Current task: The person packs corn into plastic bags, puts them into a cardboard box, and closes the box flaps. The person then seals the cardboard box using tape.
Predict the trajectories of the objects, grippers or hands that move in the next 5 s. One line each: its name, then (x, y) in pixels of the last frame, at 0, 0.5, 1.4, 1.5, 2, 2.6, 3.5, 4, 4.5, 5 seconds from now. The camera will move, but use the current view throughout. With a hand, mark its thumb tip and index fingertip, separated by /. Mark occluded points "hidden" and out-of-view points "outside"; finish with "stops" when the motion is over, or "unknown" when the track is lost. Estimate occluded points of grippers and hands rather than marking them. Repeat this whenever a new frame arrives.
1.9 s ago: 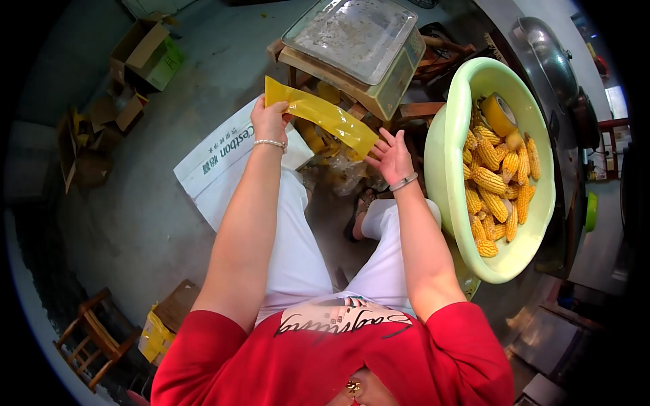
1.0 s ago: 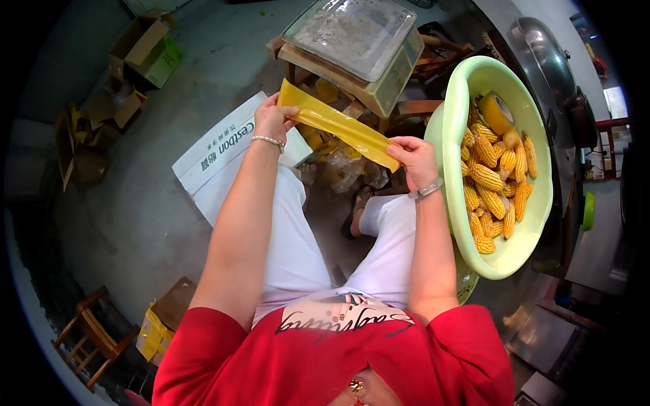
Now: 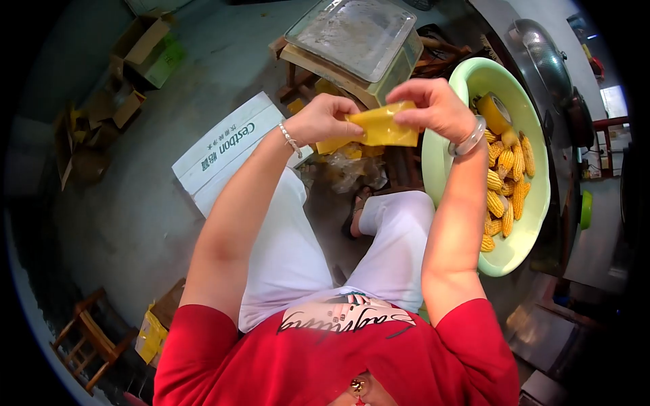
yellow tape strip: (374, 127) (330, 93) (334, 99) (324, 102) (325, 93) (326, 115) (262, 103) (243, 132) (250, 117) (248, 104)
left hand: (361, 132)/(362, 124) (336, 98)/(337, 97) (334, 101)/(335, 101) (329, 100)/(330, 100) (333, 101)/(332, 100) (305, 84)/(309, 78) (264, 118)/(263, 114) (228, 112)/(241, 102) (195, 58)/(220, 40) (168, 101)/(176, 89)
right hand: (400, 114)/(393, 97) (358, 121)/(372, 111) (367, 112)/(364, 115) (371, 109)/(369, 108) (363, 106)/(360, 95) (346, 136)/(345, 136) (289, 138)/(274, 125) (268, 165)/(261, 130) (284, 159)/(276, 152) (329, 112)/(326, 112)

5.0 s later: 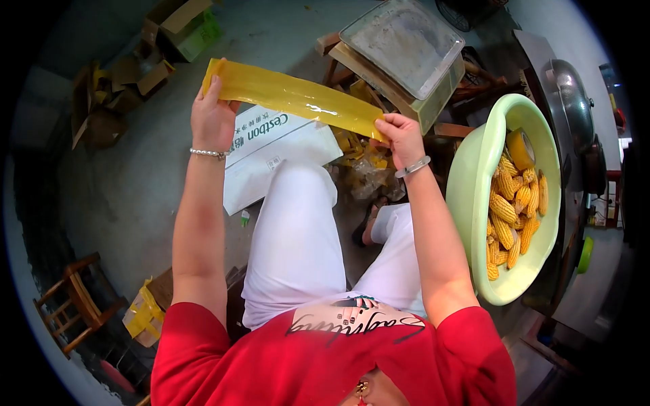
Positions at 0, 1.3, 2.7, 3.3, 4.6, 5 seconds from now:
yellow tape strip: (300, 97) (460, 131) (470, 146) stops
left hand: (214, 76)/(224, 65) (403, 117)/(402, 118) (316, 76)/(315, 72) (321, 77)/(324, 73) (356, 161)/(356, 148) (372, 163)/(368, 160)
right hand: (378, 121)/(374, 121) (518, 146)/(514, 145) (353, 152)/(354, 144) (344, 149)/(341, 144) (384, 151)/(384, 148) (384, 163)/(389, 153)

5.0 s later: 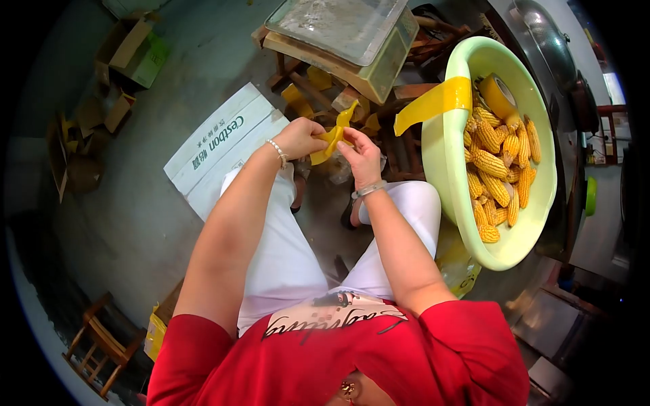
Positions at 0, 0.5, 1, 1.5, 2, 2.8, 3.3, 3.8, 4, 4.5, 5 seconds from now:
yellow tape strip: (334, 135) (351, 134) (335, 141) (321, 133) (279, 134) (204, 161) (207, 165) (200, 164) (198, 163) (191, 166) (198, 160)
left hand: (326, 147)/(322, 144) (324, 140)/(322, 137) (288, 136)/(289, 133) (243, 130)/(244, 127) (189, 140)/(193, 133) (201, 152)/(199, 137) (206, 148)/(204, 146) (200, 154)/(192, 151) (199, 156)/(191, 149) (185, 152)/(188, 154) (191, 150)/(191, 153)
right hand: (339, 143)/(344, 131) (350, 147)/(354, 140) (386, 141)/(386, 133) (402, 142)/(402, 136) (368, 137)/(363, 132) (220, 124)/(213, 121) (228, 141)/(204, 122) (212, 133)/(209, 130) (221, 109)/(219, 112) (240, 92)/(232, 91) (201, 138)/(208, 147)

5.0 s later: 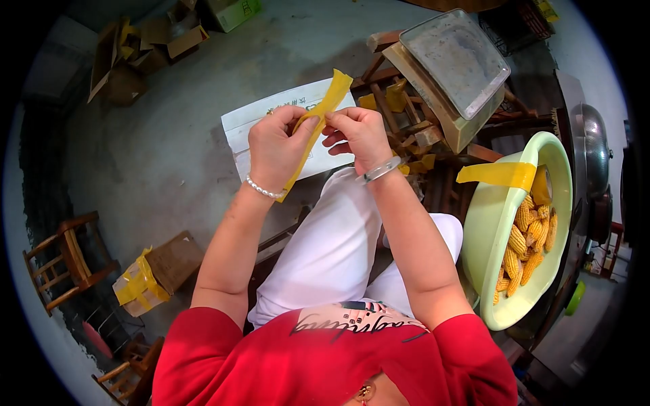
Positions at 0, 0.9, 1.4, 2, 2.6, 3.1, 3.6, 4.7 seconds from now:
yellow tape strip: (312, 132) (294, 145) (293, 146) (298, 135) (320, 145) (303, 117) (288, 117) (298, 122)
left hand: (311, 118)/(307, 120) (310, 111)/(310, 118) (313, 110)/(311, 120) (310, 109)/(309, 118) (332, 133)/(327, 131) (289, 130)/(280, 131) (229, 143)/(227, 138) (231, 147)/(228, 138)
right hand: (327, 112)/(327, 124) (334, 148)/(326, 103) (340, 129)/(330, 117) (341, 159)/(336, 134) (347, 135)/(328, 102) (348, 91)/(348, 87) (362, 92)/(360, 92) (370, 112)/(372, 102)

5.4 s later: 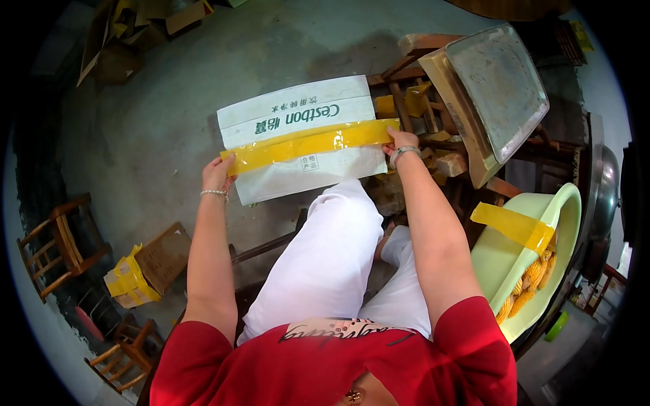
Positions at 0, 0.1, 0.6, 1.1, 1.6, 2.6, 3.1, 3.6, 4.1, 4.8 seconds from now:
yellow tape strip: (310, 141) (309, 142) (300, 127) (305, 141) stops
left hand: (233, 155)/(232, 154) (232, 152)/(232, 155) (209, 144)/(213, 148) (221, 159)/(224, 159) (222, 154)/(225, 155) (223, 154)/(225, 155) stops
right hand: (387, 127)/(389, 131) (386, 128)/(389, 132) (394, 110)/(392, 112) (388, 120)/(385, 121) (384, 118)/(382, 122) (380, 118)/(378, 123) (378, 118)/(375, 123) (378, 124)/(383, 121) (379, 132)/(374, 114) (375, 134)/(370, 120)

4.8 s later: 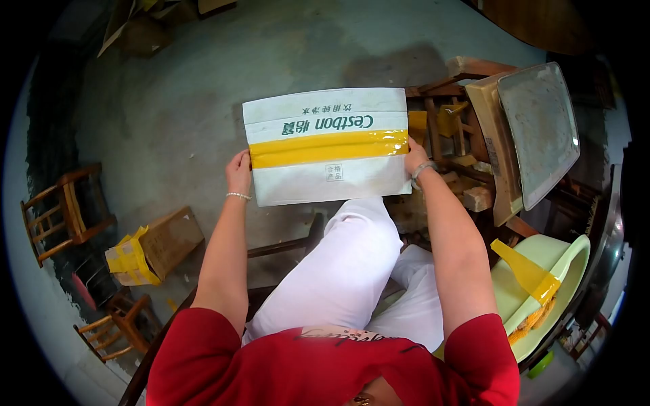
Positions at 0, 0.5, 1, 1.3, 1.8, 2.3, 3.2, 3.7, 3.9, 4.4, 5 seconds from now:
left hand: (249, 153)/(251, 149) (258, 161)/(258, 157) (275, 164)/(267, 146) (315, 191)/(320, 170) (338, 172)/(341, 144) (274, 169)/(263, 145) (253, 158)/(253, 152) (255, 157)/(249, 147) (255, 154)/(249, 144) (251, 162)/(243, 151) (278, 162)/(257, 159)
right hand: (405, 152)/(402, 135) (382, 158)/(375, 138) (370, 180)/(366, 159) (376, 183)/(374, 162) (358, 165)/(357, 140) (377, 164)/(382, 139) (394, 149)/(407, 130) (390, 168)/(406, 156) (390, 169)/(405, 157) (401, 177)/(415, 153) (391, 186)/(390, 160)

